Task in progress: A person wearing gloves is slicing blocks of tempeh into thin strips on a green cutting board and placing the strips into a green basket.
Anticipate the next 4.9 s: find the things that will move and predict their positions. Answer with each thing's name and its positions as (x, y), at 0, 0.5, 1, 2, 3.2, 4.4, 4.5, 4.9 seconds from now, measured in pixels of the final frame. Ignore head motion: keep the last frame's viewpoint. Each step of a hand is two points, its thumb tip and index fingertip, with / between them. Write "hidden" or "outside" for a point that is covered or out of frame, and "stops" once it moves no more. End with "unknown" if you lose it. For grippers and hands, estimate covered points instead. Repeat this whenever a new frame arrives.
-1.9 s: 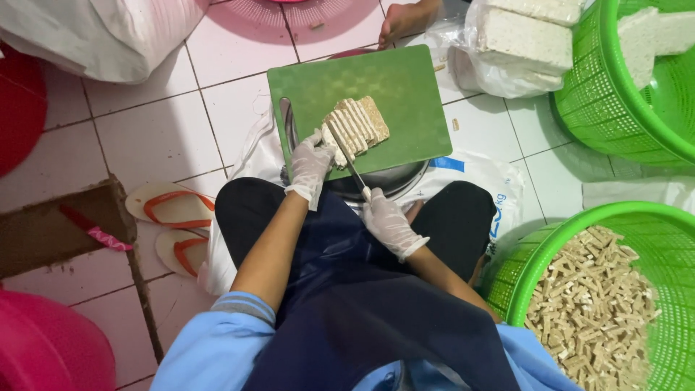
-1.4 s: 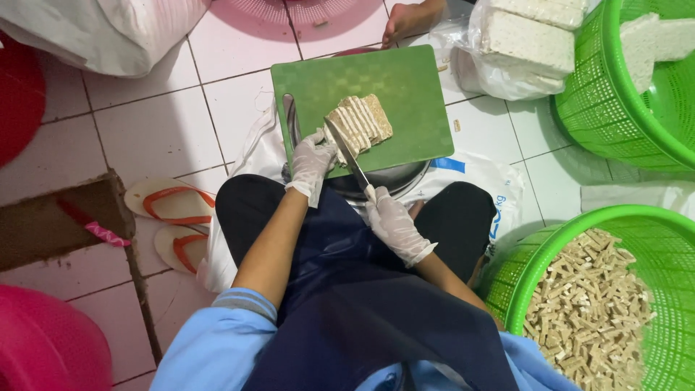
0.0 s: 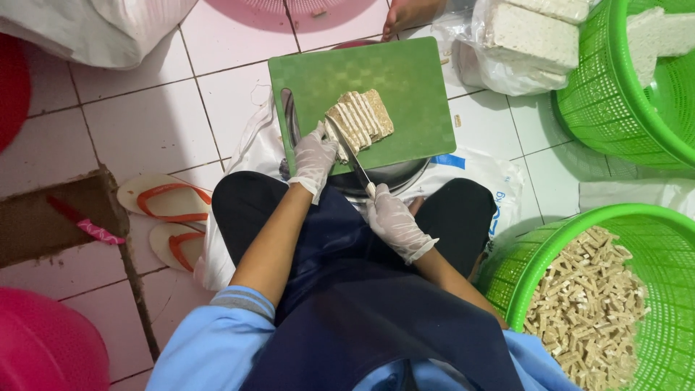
kitchen knife with white handle: (355, 163) (347, 154) (350, 149) (394, 157) (399, 170) (385, 161) (383, 161) (379, 155)
left hand: (338, 143)/(325, 127) (339, 143)/(328, 129) (346, 143)/(334, 129) (360, 147)/(329, 113) (358, 128)/(319, 104) (342, 156)/(342, 118) (340, 155)/(342, 115) (334, 156)/(332, 118)
right hand: (367, 202)/(375, 200) (359, 189)/(367, 187) (364, 186)/(372, 185) (404, 194)/(408, 189) (418, 213)/(418, 207) (394, 202)/(395, 197) (392, 201)/(394, 195) (390, 191)/(394, 186)

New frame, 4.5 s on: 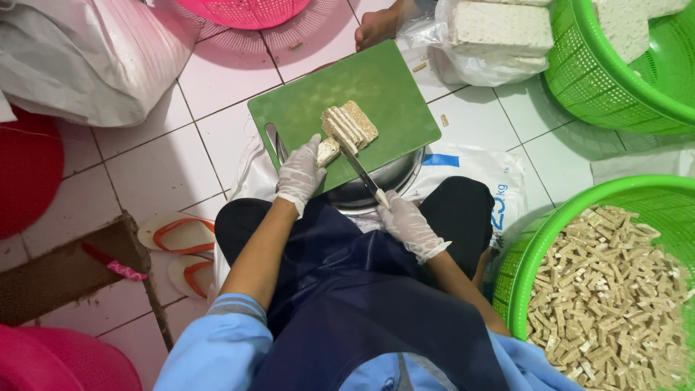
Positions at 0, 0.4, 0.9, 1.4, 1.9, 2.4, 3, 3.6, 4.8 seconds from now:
stack of tempeh slices: (342, 129) (343, 128) (358, 121) stops
thin stack of tempeh slices: (361, 122) (362, 121) (377, 114) stops
right hand: (374, 208)/(379, 201) (373, 199)/(379, 193) (377, 196)/(384, 190) (370, 205)/(375, 201) (364, 205)/(371, 204) (368, 203)/(375, 201) (370, 204)/(375, 203) (367, 198)/(374, 200) (367, 205)/(372, 189)

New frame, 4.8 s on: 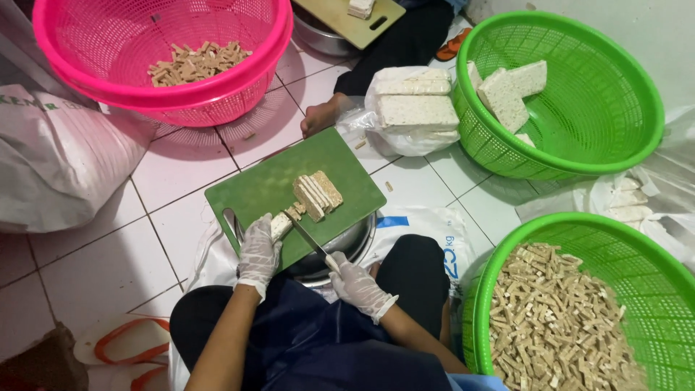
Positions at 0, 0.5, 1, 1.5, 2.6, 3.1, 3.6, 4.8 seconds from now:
kitchen knife with white handle: (312, 241) (313, 244) (306, 239) (306, 243) (307, 239) (298, 246) (304, 247) (307, 249)
left hand: (278, 242)/(270, 214) (283, 243)/(268, 206) (279, 239)/(266, 215) (278, 240)/(266, 216) (279, 239)/(263, 215) (280, 241)/(264, 221) (278, 238)/(264, 217) (275, 242)/(258, 223)
right hand: (328, 275)/(331, 259) (328, 271)/(333, 255) (323, 271)/(328, 257) (320, 274)/(327, 265) (327, 274)/(333, 265) (316, 280)/(323, 273) (321, 274)/(328, 272) (322, 279)/(328, 267)

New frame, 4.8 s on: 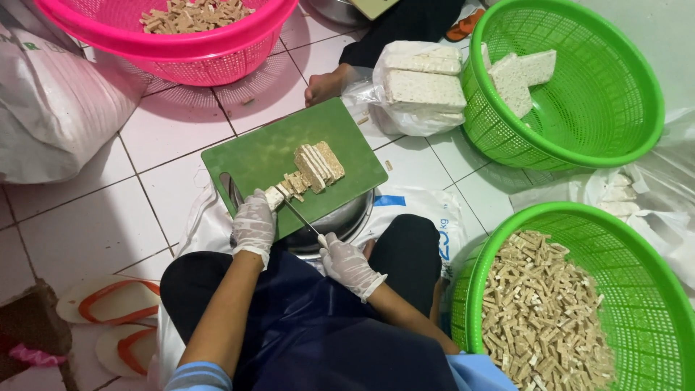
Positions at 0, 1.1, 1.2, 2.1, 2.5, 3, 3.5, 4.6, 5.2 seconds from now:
left hand: (274, 213)/(257, 193) (273, 210)/(259, 191) (274, 210)/(259, 191) (273, 209)/(259, 189) (276, 209)/(261, 186) (277, 205)/(262, 185) (283, 209)/(253, 178) (268, 199)/(258, 196) (270, 200)/(263, 197)
right hand: (320, 254)/(326, 243) (322, 250)/(327, 237) (323, 251)/(328, 238) (322, 249)/(330, 240) (322, 247)/(327, 241) (321, 248)/(328, 242) (321, 250)/(329, 240) (321, 249)/(328, 241) (304, 256)/(312, 253)

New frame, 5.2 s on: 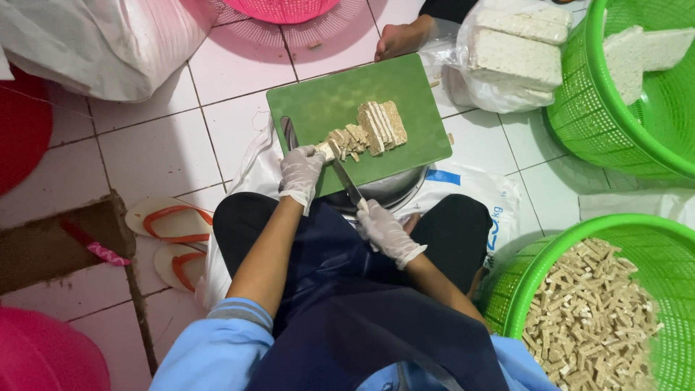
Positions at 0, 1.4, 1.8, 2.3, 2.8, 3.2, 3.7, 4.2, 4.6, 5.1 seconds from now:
kitchen knife with white handle: (347, 182) (349, 170) (357, 167) (344, 175) (343, 176) (340, 176) (341, 179) (357, 165) (402, 168) (420, 173)
stack of tempeh slices / strips: (325, 151) (319, 152) (322, 152) (321, 150) (322, 149) (323, 145) (328, 145) (347, 140) (375, 137) (397, 126)
left hand: (322, 152)/(315, 148) (320, 150)/(315, 145) (323, 150)/(316, 146) (323, 151)/(315, 144) (323, 152)/(316, 145) (321, 153)/(317, 147) (320, 152)/(315, 145) (314, 150)/(311, 129) (333, 141)/(336, 120) (386, 159)/(382, 90)
right hand: (349, 216)/(356, 214) (363, 210)/(371, 204) (370, 211)/(378, 207) (360, 219)/(368, 209) (358, 217)/(368, 209) (354, 213)/(363, 210) (353, 210)/(360, 210) (371, 197)/(374, 192) (409, 211)/(410, 213) (430, 207)/(431, 211)

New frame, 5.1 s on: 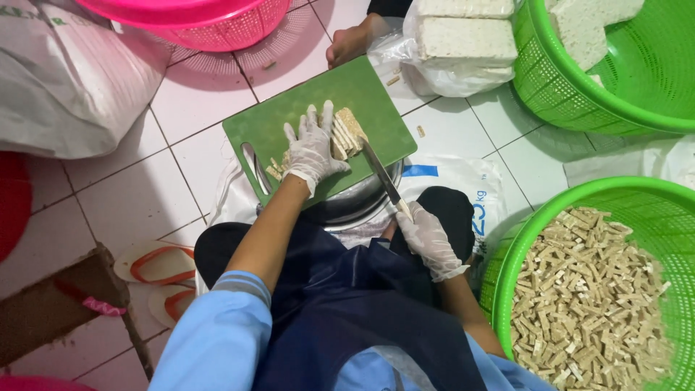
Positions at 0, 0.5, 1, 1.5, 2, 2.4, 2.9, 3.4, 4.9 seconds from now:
kitchen knife with white handle: (383, 177) (380, 175) (376, 171) (372, 175) (376, 172) (299, 202) (316, 171) (315, 187) (322, 195)
stack of tempeh slices / strips: (281, 167) (281, 167) (281, 167) (281, 167) (281, 167) (281, 167) (306, 149) stops
stack of tempeh slices: (338, 136) (339, 134) (333, 134) (336, 136) (331, 119) (270, 117) (274, 168) (284, 175) (283, 180)
left hand: (346, 170)/(328, 103) (348, 161)/(326, 92) (331, 134)/(328, 124) (347, 132)/(301, 105) (342, 127)/(298, 95) (277, 114)/(262, 92) (272, 178)/(266, 152) (279, 190)/(273, 158) (279, 200)/(266, 173)
right hand: (399, 209)/(403, 212) (390, 207)/(399, 197) (389, 207)/(402, 196) (389, 210)/(396, 198) (393, 214)/(394, 207) (326, 228)/(331, 222) (334, 201)/(342, 194) (334, 218)/(341, 213) (345, 229)/(352, 220)

